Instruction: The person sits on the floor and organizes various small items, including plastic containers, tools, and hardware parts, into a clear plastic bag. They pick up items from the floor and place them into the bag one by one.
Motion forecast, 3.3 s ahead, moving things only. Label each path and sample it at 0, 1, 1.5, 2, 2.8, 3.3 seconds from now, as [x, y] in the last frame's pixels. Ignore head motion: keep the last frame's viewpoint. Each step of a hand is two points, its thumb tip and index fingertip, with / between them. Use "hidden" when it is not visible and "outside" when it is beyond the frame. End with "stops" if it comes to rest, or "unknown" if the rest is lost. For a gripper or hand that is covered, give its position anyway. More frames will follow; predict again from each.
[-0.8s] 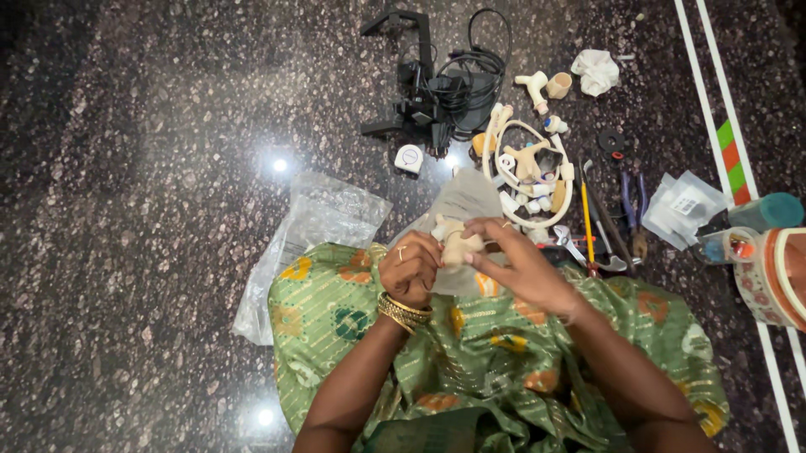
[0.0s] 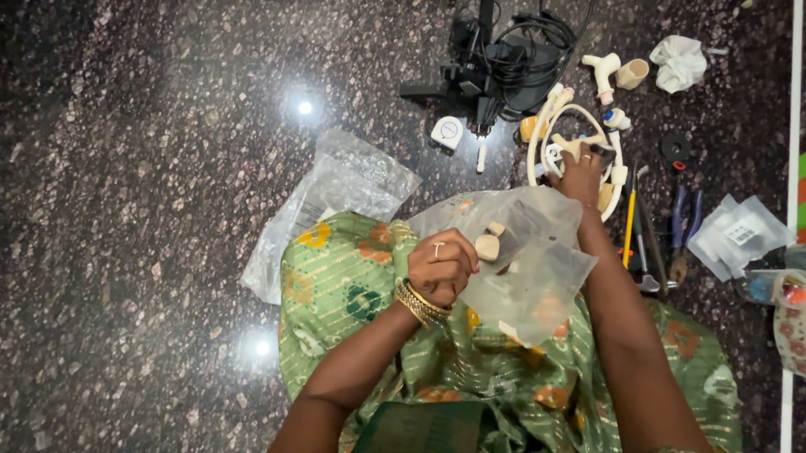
translucent plastic bag: [510, 258] [512, 259] [514, 263] [527, 253] [539, 278] [535, 280]
cream plastic tap: [573, 147] [566, 161] [605, 162] [524, 280] hidden hidden
small black hardware part: [620, 183] [620, 183] [620, 183] [620, 183] [593, 143] [708, 200]
left hand: [465, 274]/[452, 285] [464, 273]/[453, 282] [469, 273]/[456, 285] [478, 284]/[463, 293] [475, 303]/[457, 304] [479, 303]/[463, 303]
right hand: [548, 177]/[563, 154] [558, 175]/[555, 172] [636, 178]/[629, 169] [558, 286]/[538, 265] [582, 152]/[593, 127] [691, 219]/[708, 185]

